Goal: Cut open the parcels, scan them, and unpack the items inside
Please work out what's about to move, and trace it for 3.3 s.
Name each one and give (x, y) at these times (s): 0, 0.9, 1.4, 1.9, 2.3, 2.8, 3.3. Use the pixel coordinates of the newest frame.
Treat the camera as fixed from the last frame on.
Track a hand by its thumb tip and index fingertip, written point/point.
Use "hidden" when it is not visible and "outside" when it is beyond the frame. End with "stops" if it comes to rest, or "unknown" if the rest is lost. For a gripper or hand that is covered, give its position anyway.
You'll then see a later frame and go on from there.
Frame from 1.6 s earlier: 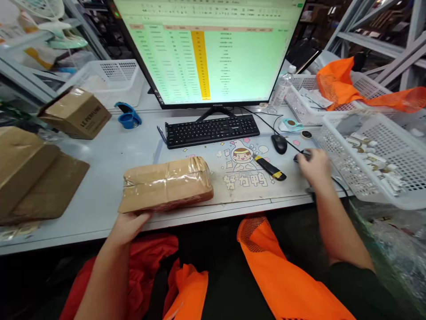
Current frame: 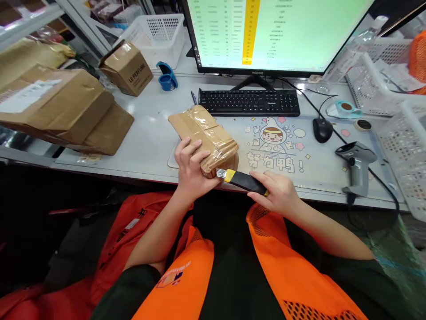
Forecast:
crumpled taped cardboard parcel: (205, 142) (185, 137) (204, 136) (200, 135) (204, 135) (205, 153) (201, 155)
black and yellow utility knife: (244, 181) (295, 168) (245, 175) (234, 168) (288, 157) (236, 157) (311, 163)
left hand: (221, 171)/(207, 154) (165, 154)/(152, 139) (202, 163)/(195, 140) (214, 163)/(200, 151) (207, 160)/(203, 133) (231, 174)/(215, 159) (223, 168)/(215, 157)
right hand: (249, 191)/(249, 173) (294, 176)/(298, 169) (250, 185)/(253, 167) (244, 173)/(248, 156) (293, 165)/(292, 152) (239, 160)/(242, 153) (305, 163)/(314, 162)

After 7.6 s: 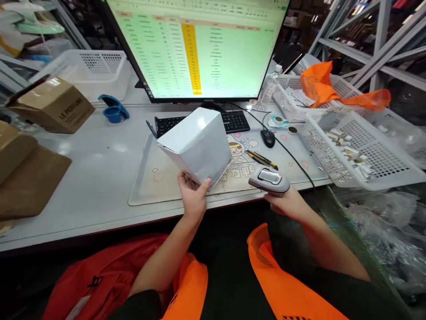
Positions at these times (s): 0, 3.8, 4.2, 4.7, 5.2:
brown cardboard parcel: (13, 151) hidden (166, 157) (164, 156) (160, 153)
black and yellow utility knife: (262, 159) hidden hidden (250, 162) (203, 176)
gray barcode scanner: (270, 181) (298, 161) stops
right hand: (266, 196)/(264, 183) (228, 134)/(230, 127) (228, 134)/(232, 130) (254, 171)/(254, 163) (209, 187)/(202, 170)

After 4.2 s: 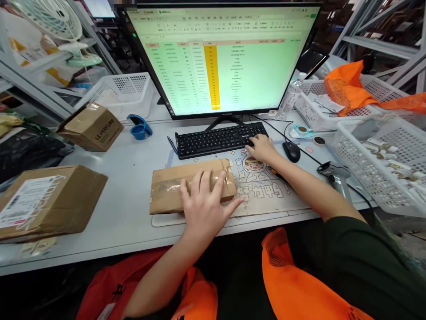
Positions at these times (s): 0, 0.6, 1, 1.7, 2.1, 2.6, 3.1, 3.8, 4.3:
brown cardboard parcel: (192, 186) (187, 182) (184, 178) (180, 177) (164, 181) (179, 193) (191, 198) (222, 193) (222, 193)
black and yellow utility knife: hidden (277, 182) (229, 204) (232, 191) (287, 177) (246, 216) (233, 218) (239, 205) (301, 190)
left hand: (236, 195)/(223, 174) (223, 194)/(211, 177) (208, 199)/(198, 175) (208, 199)/(203, 178) (154, 206)/(143, 192) (133, 185)/(134, 179) (201, 238)/(193, 203) (232, 212)/(218, 203) (228, 212)/(217, 202)
right hand: (248, 148)/(252, 142) (281, 191)/(280, 181) (234, 214)/(225, 193) (238, 192)/(233, 176) (286, 182)/(284, 168) (251, 223)/(242, 204) (240, 222)/(234, 202) (251, 211)/(242, 192) (295, 193)/(298, 182)

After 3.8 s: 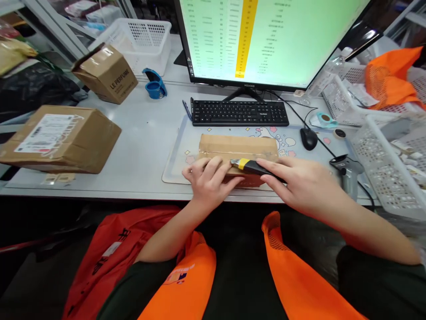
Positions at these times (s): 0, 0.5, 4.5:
black and yellow utility knife: (256, 167) (323, 168) (292, 167)
left hand: (243, 177)/(231, 166) (239, 176)/(230, 165) (244, 167)/(258, 173)
right hand: (266, 176)/(258, 159) (310, 171)/(313, 163) (331, 208)/(339, 182)

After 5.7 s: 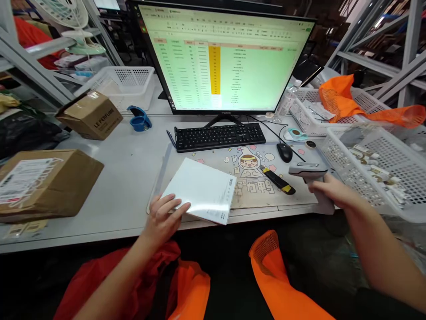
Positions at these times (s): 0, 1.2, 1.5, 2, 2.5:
right hand: (303, 184)/(304, 183) (236, 142)/(242, 139) (241, 148)/(245, 140) (242, 145)/(244, 135) (230, 136)/(234, 131)

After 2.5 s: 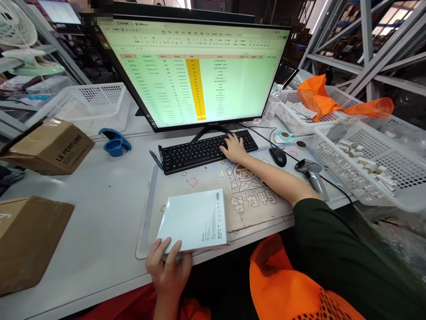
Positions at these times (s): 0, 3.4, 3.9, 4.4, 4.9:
brown cardboard parcel: (28, 242) (178, 243) (169, 238) (159, 233) (154, 222)
gray barcode scanner: (311, 174) (280, 227) (314, 176) (319, 175) (319, 175)
left hand: (183, 242)/(180, 243) (176, 225)/(164, 190) unknown
right hand: (222, 148)/(225, 141) (278, 267)/(256, 233) (311, 175)/(316, 178) (232, 153)/(234, 146) (270, 185)/(276, 178)

